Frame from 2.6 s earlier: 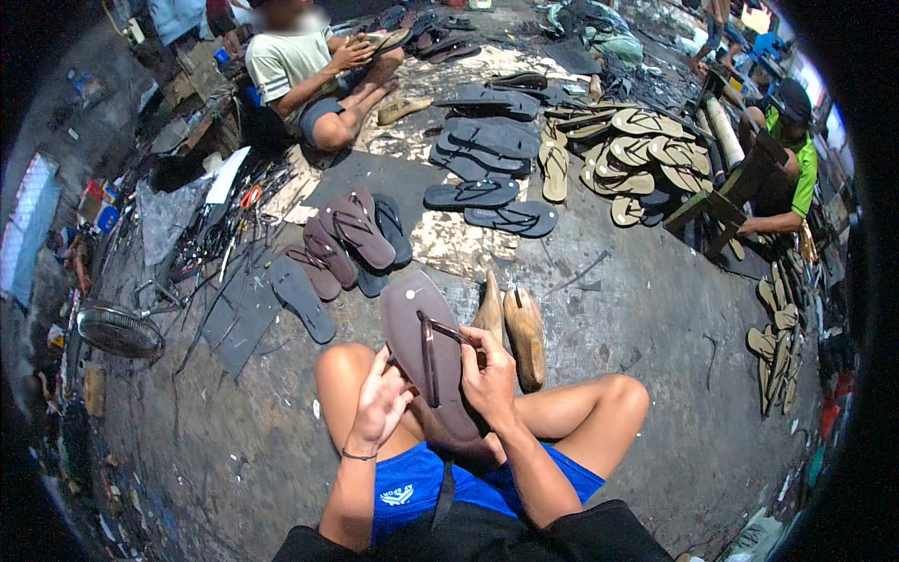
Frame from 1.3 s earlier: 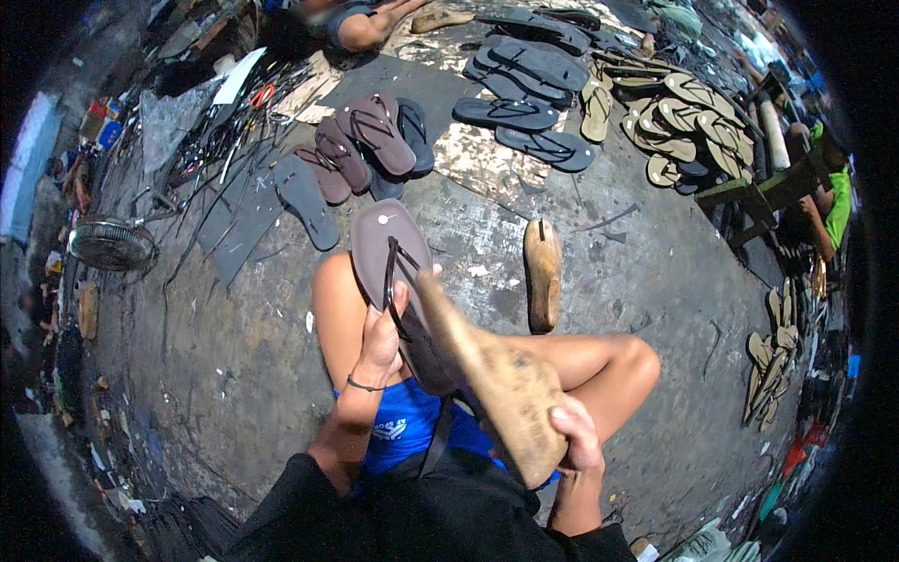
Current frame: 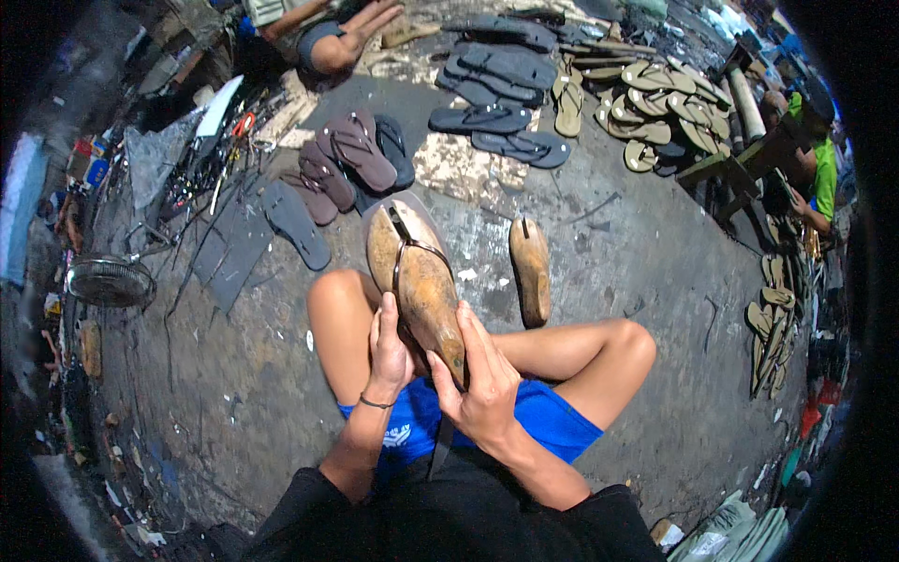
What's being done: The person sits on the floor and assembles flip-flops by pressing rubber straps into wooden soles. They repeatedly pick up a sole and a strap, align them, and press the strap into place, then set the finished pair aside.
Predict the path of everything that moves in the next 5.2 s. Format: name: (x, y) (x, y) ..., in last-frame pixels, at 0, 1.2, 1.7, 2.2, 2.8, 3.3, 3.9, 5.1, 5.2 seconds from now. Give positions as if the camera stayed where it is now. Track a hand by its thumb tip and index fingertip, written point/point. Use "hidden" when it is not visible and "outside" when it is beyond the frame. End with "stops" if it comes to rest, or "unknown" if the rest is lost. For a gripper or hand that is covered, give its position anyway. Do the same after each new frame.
brown flip-flop: (407, 281) (465, 342) (503, 375) (510, 422) (502, 333) (433, 319) (372, 253) (310, 183) (310, 183)
wooden shoe last: (419, 288) (450, 393) (526, 407) (541, 445) (537, 369) (469, 340) (497, 290) (481, 274) (481, 274)
left hand: (384, 303)/(419, 283) (428, 523)/(432, 375) (464, 376)/(462, 369) (474, 450)/(481, 459) (464, 405)/(476, 369) (421, 386)/(428, 336) (323, 234)/(389, 209) (339, 191)/(302, 183) (354, 193)/(318, 179)
right hand: (438, 357)/(466, 309) (471, 438)/(435, 431) (577, 438)/(522, 376) (600, 456)/(541, 410) (543, 405)/(531, 330) (450, 386)/(490, 309) (510, 320)/(524, 290) (492, 244)/(503, 227) (492, 239)/(504, 225)

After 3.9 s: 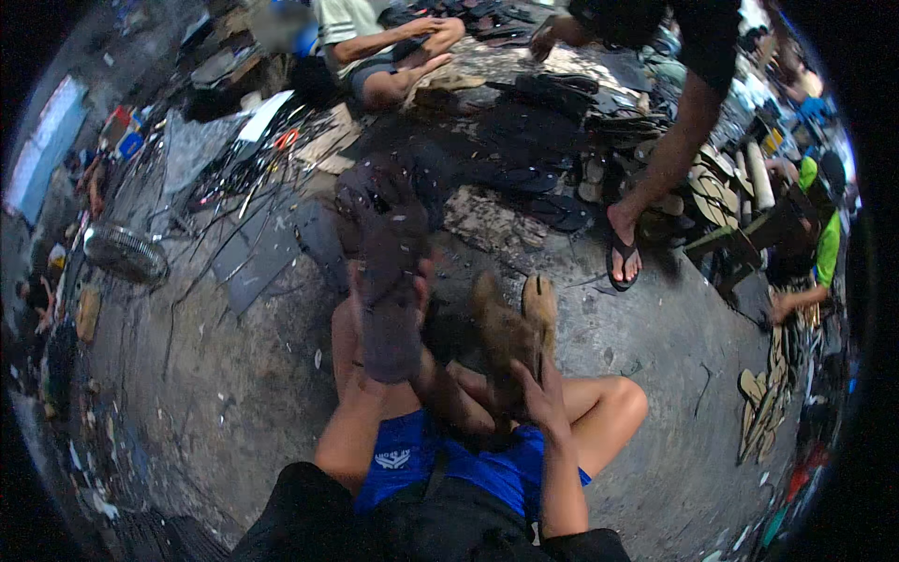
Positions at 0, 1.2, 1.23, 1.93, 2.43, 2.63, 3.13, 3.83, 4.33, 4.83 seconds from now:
brown flip-flop: (389, 288) (339, 213) stops
wooden shoe last: (503, 337) (489, 320) stops
wooden shoe last: (539, 309) (539, 309) (539, 309) (539, 309) (539, 309) (539, 309) (539, 309) (539, 314) (495, 411) (422, 379)
dark gray flip-flop with black strap: (541, 211) (541, 211) (541, 211) (554, 207) (506, 298) (483, 349) (466, 383) (476, 421) (418, 345) (423, 370)
left hand: (354, 261)/(418, 248) (373, 224)/(337, 210) (387, 228)/(353, 209) (460, 280)/(457, 263) (471, 360)/(497, 312) (444, 424)/(483, 383) (435, 444)/(460, 418) (463, 449)/(479, 424) (408, 338)/(438, 331) (378, 371)/(440, 365)
right hand: (514, 364)/(529, 339) (504, 294)/(515, 280) (505, 290)/(516, 278) (579, 207)/(574, 208) (504, 385)/(527, 356) (497, 440)/(513, 392) (490, 443)/(483, 418) (529, 342)/(555, 325) (527, 457)/(518, 424) (428, 433)/(460, 394)

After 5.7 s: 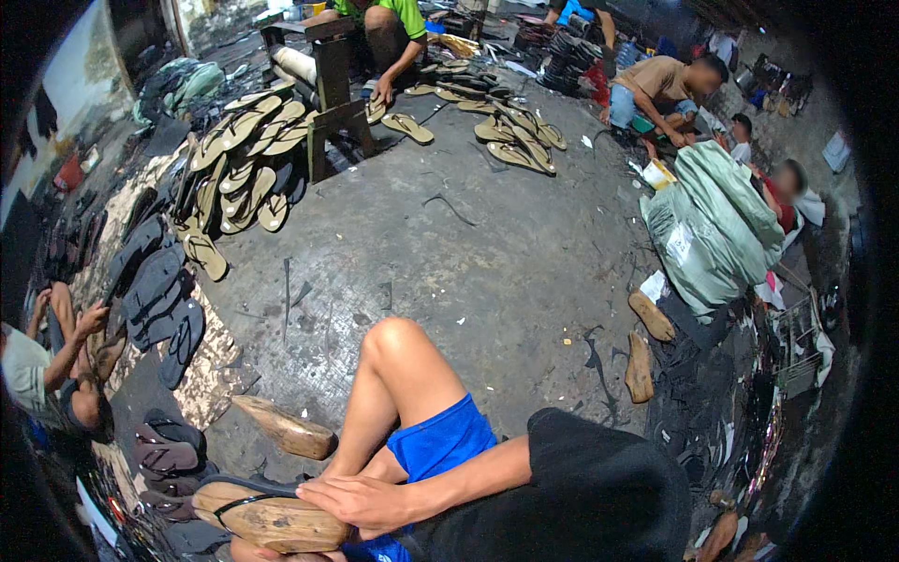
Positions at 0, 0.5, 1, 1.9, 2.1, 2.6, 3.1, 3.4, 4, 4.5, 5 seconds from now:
wooden shoe last: (274, 517) (374, 550) (332, 510) (473, 439) (509, 423) (378, 444) (292, 446) (321, 449) (295, 359) stops
dark gray flip-flop with black strap: (267, 503) (367, 521) (317, 502) (412, 461) (413, 413) (349, 457) (259, 482) (236, 474) (291, 457) (175, 473) (175, 489)
left hand: (272, 557)/(247, 525) outside/(324, 548) outside/(289, 526) (418, 537)/(440, 553) (412, 534)/(431, 533) (357, 526)/(326, 513) (219, 538)/(215, 478) (199, 510)/(202, 463) (229, 490)/(239, 442) (173, 486)/(171, 489) (196, 445)/(180, 443)
right hand: (353, 538)/(301, 489) (394, 526)/(393, 541) (377, 520)/(343, 500) (486, 453)/(434, 444) (468, 468)/(420, 448) (359, 519)/(336, 482) (308, 510)/(279, 464) (321, 496)/(297, 459) (237, 434)/(217, 412) (242, 407)/(238, 386) (190, 336)/(194, 340)

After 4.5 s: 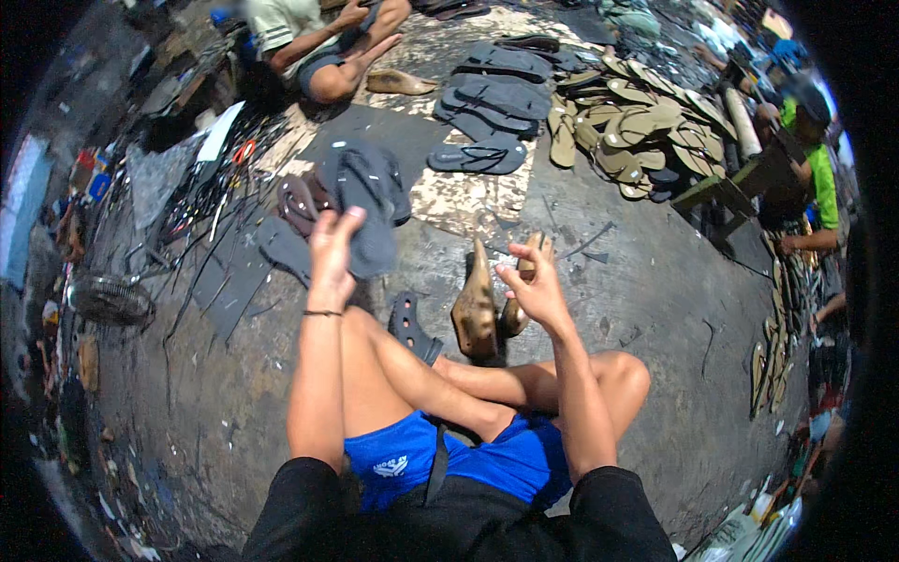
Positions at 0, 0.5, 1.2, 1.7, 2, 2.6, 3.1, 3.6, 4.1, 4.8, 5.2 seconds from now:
wooden shoe last: (525, 281) (525, 281) (525, 281) (525, 281) (525, 281) (525, 281) (525, 281) (535, 282) (498, 332) (401, 358) (407, 333)
dark gray flip-flop with black strap: (360, 208) (336, 212) stops
dark gray flip-flop with black strap: (476, 157) (479, 158) (473, 230) (447, 410) (431, 430) (430, 427) (432, 347) (425, 332) (404, 321) (391, 354) (396, 327)
left hand: (363, 221)/(354, 218) (426, 230)/(412, 209) (462, 241)/(448, 201) (439, 456)/(448, 407) (430, 471)/(455, 418) (418, 458)/(436, 429) (414, 324)/(407, 302) (429, 315)/(447, 302) (394, 296)/(425, 289) (358, 354)/(424, 331) (365, 330)/(419, 314)
right hand: (498, 266)/(509, 249) (496, 164)/(496, 171) (476, 256)/(479, 237) (483, 442)/(473, 411) (472, 460)/(455, 427) (463, 456)/(458, 428) (454, 373)/(477, 319) (494, 298)/(525, 275) (543, 376)/(514, 357) (414, 414)/(439, 366) (424, 398)/(449, 345)

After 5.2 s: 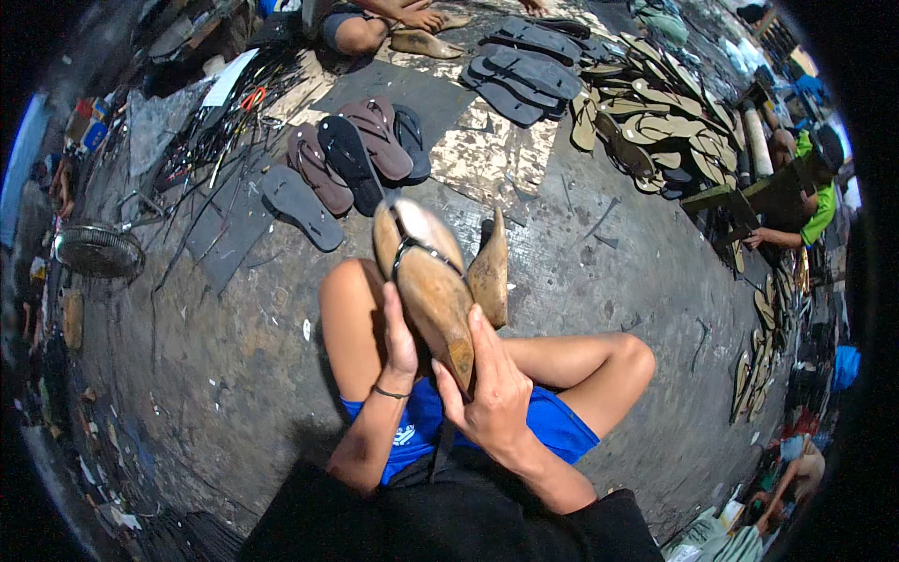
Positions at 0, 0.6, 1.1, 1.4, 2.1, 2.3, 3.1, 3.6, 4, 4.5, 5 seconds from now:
wooden shoe last: (428, 292) (430, 312) (449, 386) (449, 417) (540, 399) (551, 431) (523, 508) (515, 441) (504, 377) (488, 294) (545, 287)
dark gray flip-flop with black strap: (421, 285) (430, 285) (455, 366) (460, 391) (524, 360) (533, 393) (610, 413) (476, 346) (479, 348) (435, 276) (438, 268)
left hand: (382, 287)/(435, 275) (381, 318)/(429, 283) (406, 421)/(437, 367) (417, 501)/(444, 427) (505, 391)/(492, 353) (497, 418)/(483, 426) (491, 474)/(508, 429) (435, 399)/(436, 349) (431, 396)/(432, 354) (392, 260)/(461, 233) (392, 223)/(466, 207)
right hand: (444, 363)/(479, 308) (456, 411)/(508, 313) (500, 419)/(474, 408) (511, 456)/(474, 458) (591, 438)/(523, 367) (607, 443)/(550, 389) (585, 454)/(555, 397) (447, 394)/(467, 350) (448, 396)/(467, 351) (492, 371)/(516, 323) (548, 322)/(567, 301)

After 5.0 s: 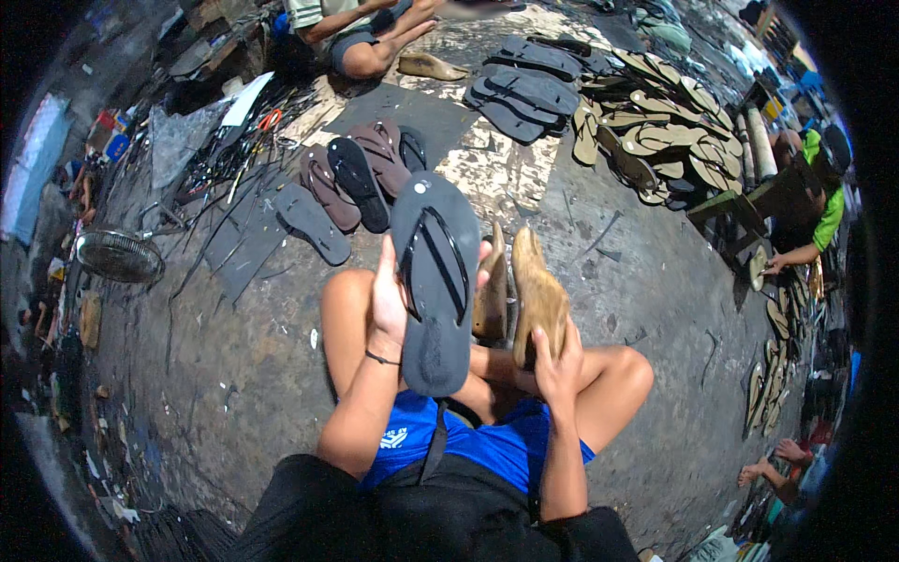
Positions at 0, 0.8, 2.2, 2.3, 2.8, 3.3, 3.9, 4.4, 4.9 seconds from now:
dark gray flip-flop with black strap: (435, 281) (489, 290) (306, 193) stops
gray flip-flop with protruding strap ends: (532, 90) (532, 90) (524, 94) (521, 97) (527, 152) (510, 213) (495, 244) (516, 220) (438, 356)
gray flip-flop with protruding strap ends: (518, 107) (518, 107) (509, 111) (505, 114) (503, 159) (470, 227) (464, 273) (448, 230) (448, 230)
gray flip-flop with protruding strap ends: (504, 119) (504, 119) (504, 119) (504, 119) (478, 173) (478, 164) stops
gray flip-flop with protruding strap ends: hidden hidden (516, 85) (511, 88) (512, 146) (491, 211) (480, 259) (556, 228) (556, 228)
left hand: (384, 235)/(452, 220) (474, 329)/(475, 300) (379, 292)/(376, 286) (377, 293)/(374, 287) (384, 284)/(379, 276) (402, 242)/(410, 216) (472, 297)/(497, 284) (494, 303)/(521, 265) (430, 412)/(445, 374)
right hand: (540, 332)/(561, 312) (494, 234)/(504, 215) (542, 121)/(539, 140) (539, 119)/(537, 139) (532, 195)/(521, 203) (515, 255)/(507, 260) (538, 255)/(536, 257) (557, 278)/(565, 263) (468, 411)/(466, 371)

